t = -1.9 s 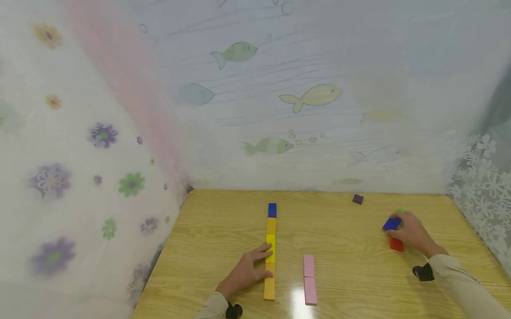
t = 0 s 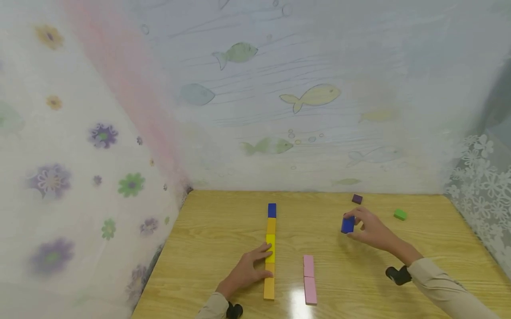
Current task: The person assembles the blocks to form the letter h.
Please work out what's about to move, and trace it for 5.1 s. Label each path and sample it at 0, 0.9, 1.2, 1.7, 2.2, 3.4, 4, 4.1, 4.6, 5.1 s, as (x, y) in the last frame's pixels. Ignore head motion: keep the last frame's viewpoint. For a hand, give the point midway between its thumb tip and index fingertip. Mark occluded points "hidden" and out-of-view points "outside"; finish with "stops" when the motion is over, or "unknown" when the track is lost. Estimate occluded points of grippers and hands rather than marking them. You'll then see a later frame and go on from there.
blue rectangular block: (348, 225) (331, 229) (327, 231) (322, 233) (315, 237) (308, 242) (301, 236) (300, 236) (294, 236) (286, 235)
right hand: (342, 226) (325, 231) (321, 232) (316, 235) (310, 238) (303, 243) (294, 238) (293, 237) (287, 237) (280, 236)

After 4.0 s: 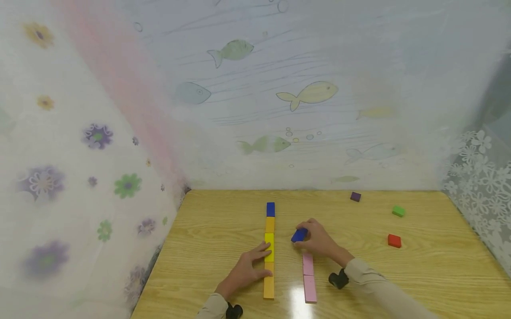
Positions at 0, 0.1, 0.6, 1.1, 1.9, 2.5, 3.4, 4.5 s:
blue rectangular block: (299, 235) (299, 235) (293, 235) (285, 234) (283, 236) stops
right hand: (293, 236) (292, 236) (286, 236) (279, 235) (279, 236) (281, 238) (286, 233) (320, 226)

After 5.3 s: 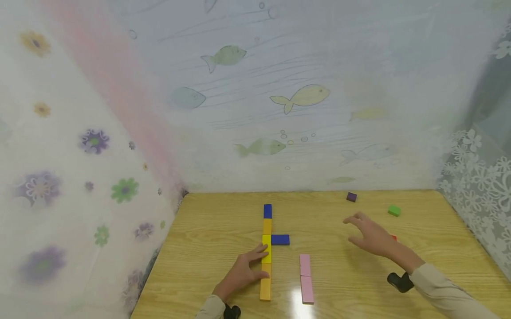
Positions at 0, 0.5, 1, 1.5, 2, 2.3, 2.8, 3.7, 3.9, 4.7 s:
red square block: (394, 237) (394, 237) (394, 237) (394, 237) (390, 239) (385, 239) (373, 232) (347, 229) (342, 228) (322, 230)
right hand: (342, 230) (357, 231) (367, 233) (379, 238) (384, 240) (379, 240) (368, 233) (342, 230) (337, 230) (318, 231)

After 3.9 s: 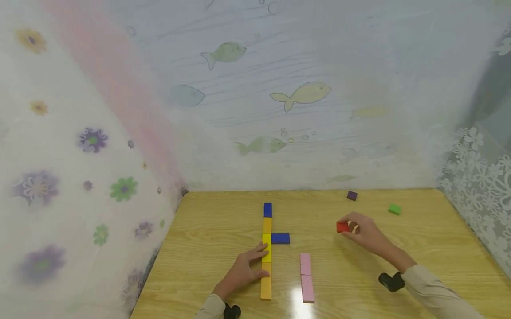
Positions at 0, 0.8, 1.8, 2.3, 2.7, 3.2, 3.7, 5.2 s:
red square block: (343, 227) (323, 229) (302, 233) (296, 235) stops
right hand: (337, 229) (318, 230) (297, 234) (292, 236) (291, 238) (289, 238) (293, 234) (323, 209)

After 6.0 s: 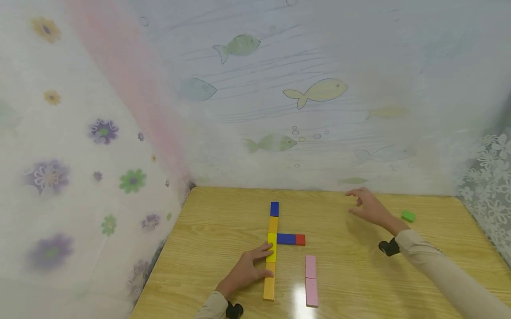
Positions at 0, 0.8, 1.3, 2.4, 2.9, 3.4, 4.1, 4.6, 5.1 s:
purple square block: hidden (362, 198) (363, 199) (367, 203) (355, 206) (342, 213) (325, 223) (319, 231) (315, 236)
right hand: (344, 202) (356, 196) (358, 199) (362, 203) (351, 207) (338, 214) (322, 224) (314, 231) (310, 237)

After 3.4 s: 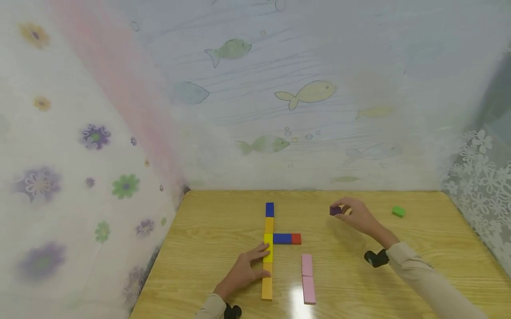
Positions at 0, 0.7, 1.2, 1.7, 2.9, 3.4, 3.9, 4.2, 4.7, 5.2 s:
purple square block: (335, 211) (320, 221) (313, 229) (310, 234) (305, 239) stops
right hand: (331, 212) (316, 222) (309, 229) (305, 235) (301, 240) (307, 235) (325, 227) (334, 223) (345, 219) (358, 215)

